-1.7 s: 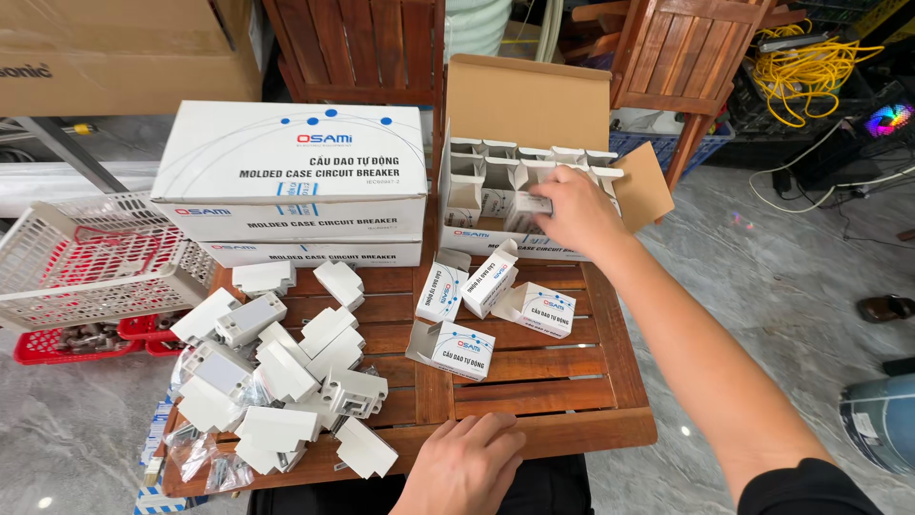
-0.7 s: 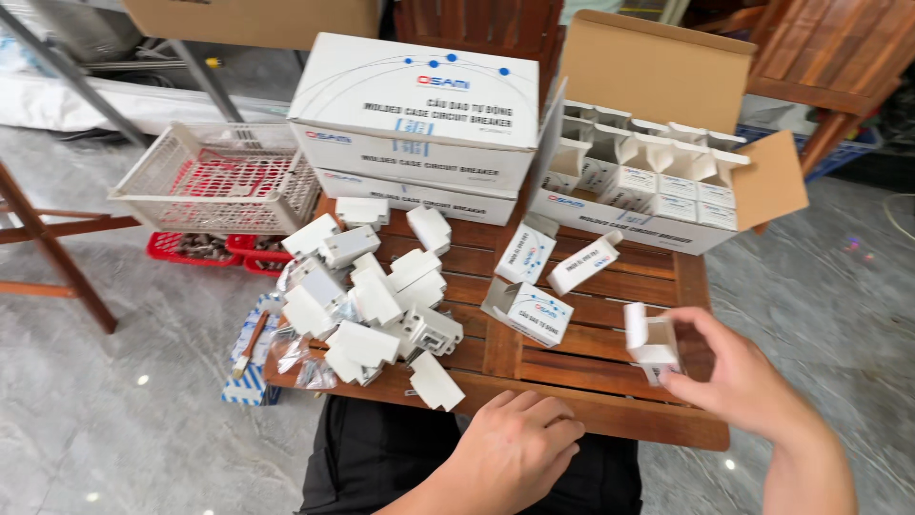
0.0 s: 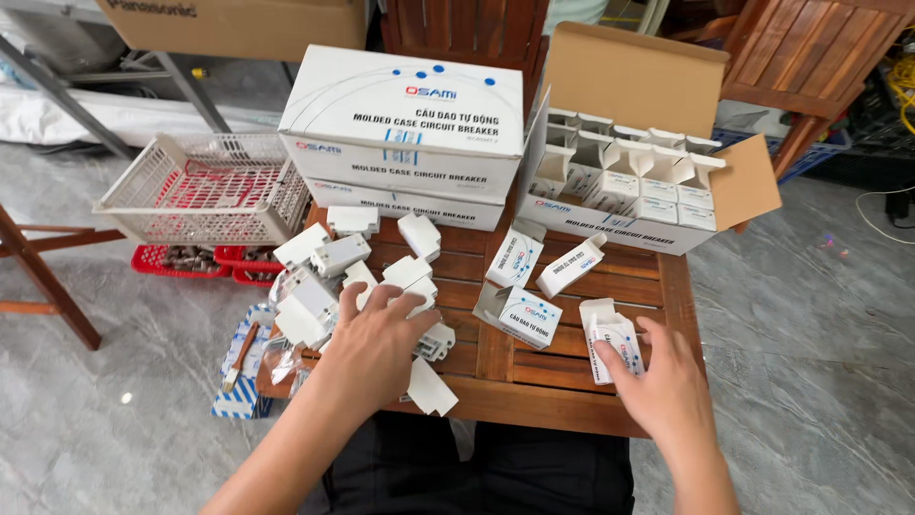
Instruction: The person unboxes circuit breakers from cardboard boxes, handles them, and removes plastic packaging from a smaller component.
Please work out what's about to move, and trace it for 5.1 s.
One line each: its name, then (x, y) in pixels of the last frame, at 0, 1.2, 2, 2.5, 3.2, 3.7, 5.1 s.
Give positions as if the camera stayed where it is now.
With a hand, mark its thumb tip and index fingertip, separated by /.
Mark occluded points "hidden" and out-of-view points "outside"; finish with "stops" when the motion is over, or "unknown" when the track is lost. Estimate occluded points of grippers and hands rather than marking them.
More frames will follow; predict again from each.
small white OSAMI box: (612, 345) (639, 326) stops
white circuit breaker: (433, 340) (540, 346) (548, 367) (541, 373) (556, 357) (548, 354) (565, 338)
left hand: (381, 347)/(430, 323) (538, 373)/(557, 330) (546, 396)/(570, 327) (537, 346)/(552, 318) (567, 395)/(573, 337) (550, 343)/(562, 314) (560, 346)/(554, 309)
right hand: (602, 344)/(641, 320) (541, 385)/(551, 307) (550, 404)/(555, 325) (538, 413)/(553, 329) (556, 394)/(562, 317) (538, 391)/(553, 313) (558, 370)/(570, 312)

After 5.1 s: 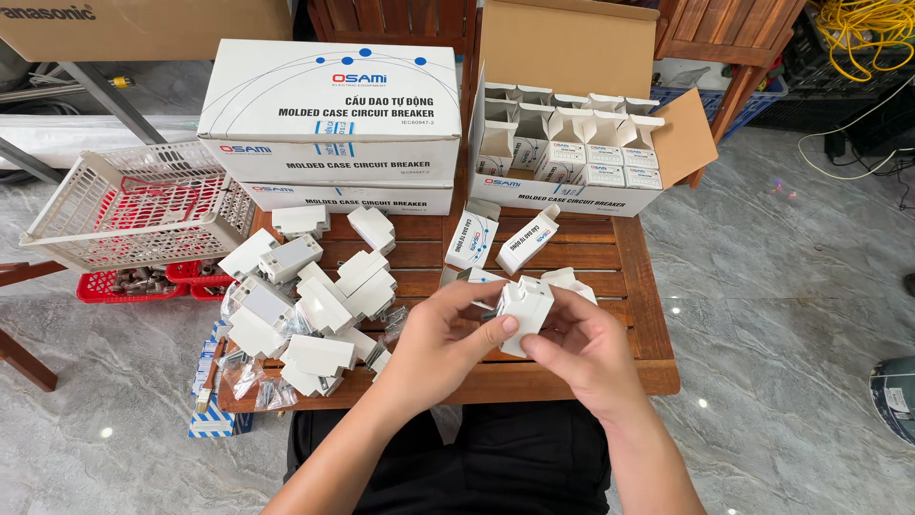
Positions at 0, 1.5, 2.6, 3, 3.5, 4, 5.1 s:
left hand: (515, 322)/(508, 286) (516, 343)/(513, 303) (491, 295)/(508, 273) (508, 316)/(509, 274) (539, 350)/(538, 289) (500, 313)/(508, 274) (509, 339)/(508, 272)
right hand: (519, 345)/(525, 287) (535, 346)/(541, 300) (510, 352)/(527, 290) (502, 358)/(524, 281) (526, 337)/(537, 287) (522, 344)/(541, 293) (517, 360)/(534, 280)

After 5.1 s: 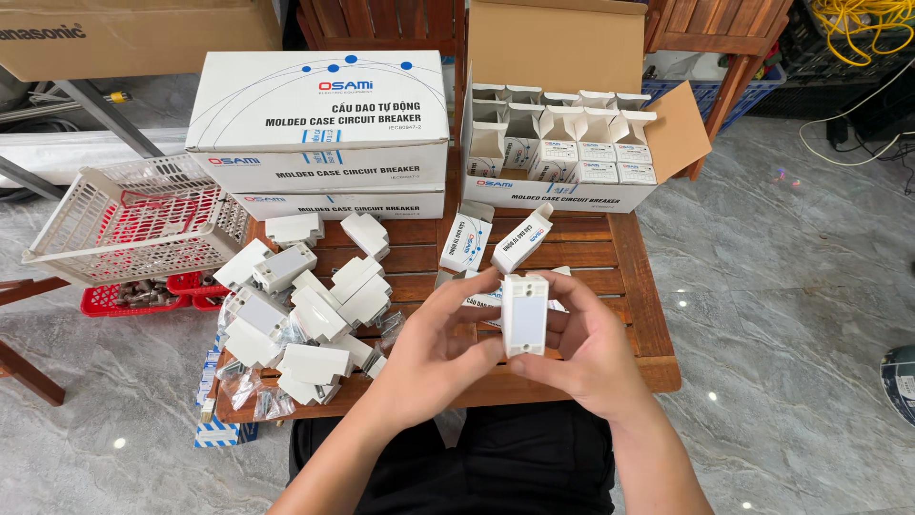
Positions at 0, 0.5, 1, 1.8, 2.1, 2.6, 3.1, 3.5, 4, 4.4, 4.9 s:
small white OSAMI box: (559, 290) (559, 290) (559, 290) (559, 290) (559, 290) (617, 283) (628, 303) (611, 318) (614, 319) (615, 316) (578, 326)
white circuit breaker: (525, 315) (509, 326) (502, 334) (512, 337) (510, 331) (617, 305) (608, 258) (628, 287) (638, 304) (609, 323) (580, 327)
left hand: (502, 342)/(500, 274) (537, 360)/(512, 282) (471, 291)/(518, 303) (488, 297)/(529, 320) (481, 299)/(524, 313) (594, 324)/(570, 280) (586, 357)/(595, 296) (579, 361)/(577, 303) (576, 358)/(597, 309) (580, 344)/(593, 311) (524, 327)/(518, 332)
right hand: (513, 363)/(528, 281) (514, 341)/(526, 300) (499, 353)/(501, 314) (500, 365)/(506, 324) (506, 359)/(515, 333) (602, 330)/(625, 306) (619, 265)/(609, 250) (638, 301)/(626, 275) (646, 324)/(639, 289) (619, 339)/(612, 310) (593, 346)/(581, 322)

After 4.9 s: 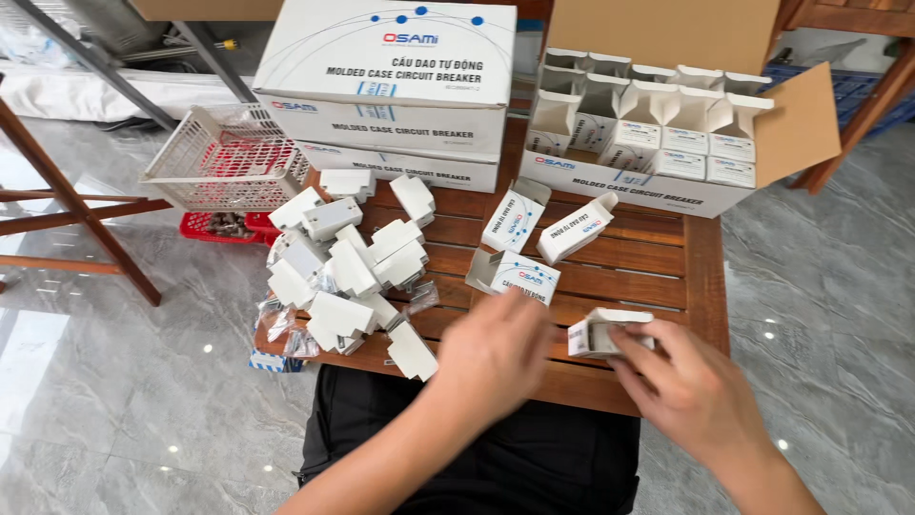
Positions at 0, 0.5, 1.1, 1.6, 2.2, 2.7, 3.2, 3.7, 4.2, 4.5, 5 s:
small clear bag of screws: (422, 298) (458, 323) (515, 362) (515, 355) (507, 358) (491, 362) (506, 357) (510, 361) hidden hidden hidden
left hand: (546, 326)/(538, 329) (413, 315)/(428, 321) (504, 338)/(511, 336) (498, 374)/(500, 338) (475, 360)/(475, 363) (466, 346)/(469, 361) (484, 354)/(478, 362) (490, 350)/(496, 360) (590, 335)/(585, 315) (575, 337)/(592, 324) (597, 346)/(596, 347)
right hand: (622, 362)/(614, 333) (624, 371)/(620, 365) (522, 375)/(517, 342) (523, 348)/(513, 354) (509, 356)/(510, 337) (493, 366)/(490, 350) (500, 370)/(496, 350) (498, 380)/(500, 345) (634, 369)/(632, 353) (599, 344)/(596, 335) (683, 349)/(677, 335)

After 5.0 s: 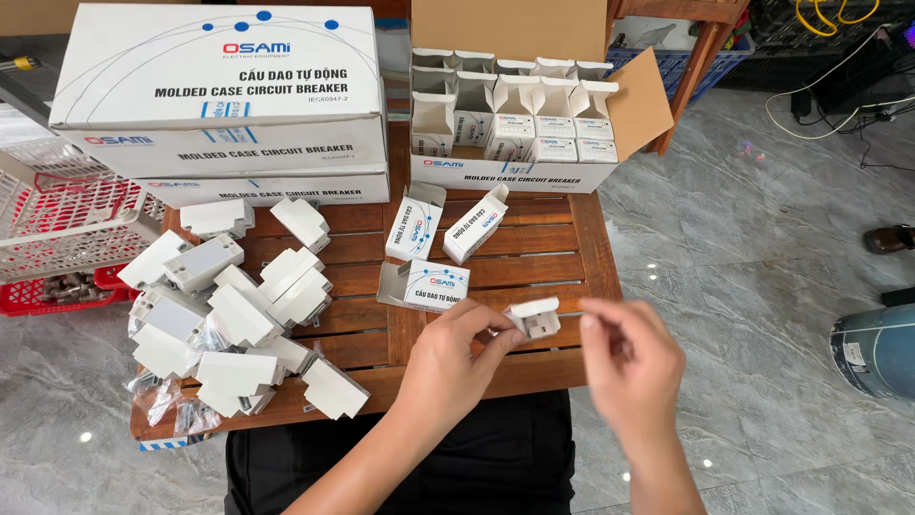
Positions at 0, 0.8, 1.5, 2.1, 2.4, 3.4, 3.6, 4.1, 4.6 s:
small white OSAMI box: (530, 322) (523, 322) (545, 242) (523, 131) (511, 135) (508, 146) stops
small white OSAMI box: (476, 225) (476, 225) (476, 225) (476, 225) (476, 225) (510, 236) (501, 237) (480, 230) (467, 225)
white circuit breaker: (290, 270) (290, 270) (290, 270) (290, 270) (290, 270) (290, 270) (290, 270) (322, 263) (345, 272)
left hand: (515, 335)/(514, 335) (522, 335)/(527, 322) (484, 337)/(488, 311) (469, 368)/(467, 364) (468, 371)/(469, 367) (450, 383)/(445, 383) (375, 324)/(377, 334) (348, 298)/(304, 255) (337, 301)/(350, 260)
right hand: (588, 319)/(581, 307) (530, 338)/(525, 324) (567, 264)/(563, 215) (532, 147)/(521, 116) (523, 155)/(504, 151) (517, 234)/(512, 185) (503, 239)/(498, 183) (502, 244)/(515, 179) (502, 284)/(503, 247)

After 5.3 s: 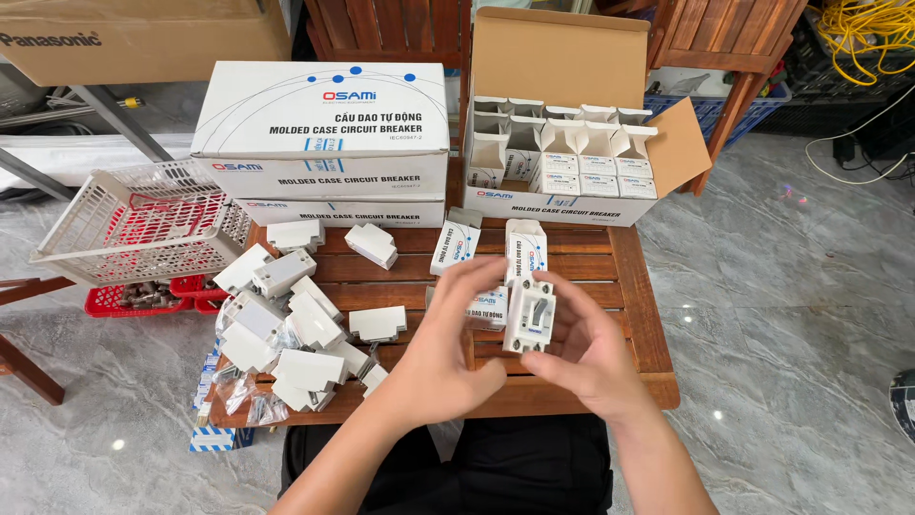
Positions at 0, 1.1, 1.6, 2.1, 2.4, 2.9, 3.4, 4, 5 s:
white circuit breaker: (530, 316) (522, 315) (518, 327) (523, 302) (520, 302) (535, 310) (528, 318) (489, 336) (498, 323)
left hand: (487, 358)/(512, 262) (536, 375)/(499, 253) (519, 328)/(509, 289) (539, 356)/(502, 250) (515, 318)/(506, 273) (504, 339)/(514, 282) (536, 354)/(520, 275) (466, 280)/(511, 300) (476, 298)/(493, 296)
right hand: (524, 358)/(532, 277) (525, 335)/(522, 283) (514, 345)/(527, 296) (528, 336)/(531, 273) (522, 346)/(526, 275) (559, 346)/(541, 257) (519, 355)/(538, 289) (495, 360)/(495, 304) (503, 351)/(517, 293)

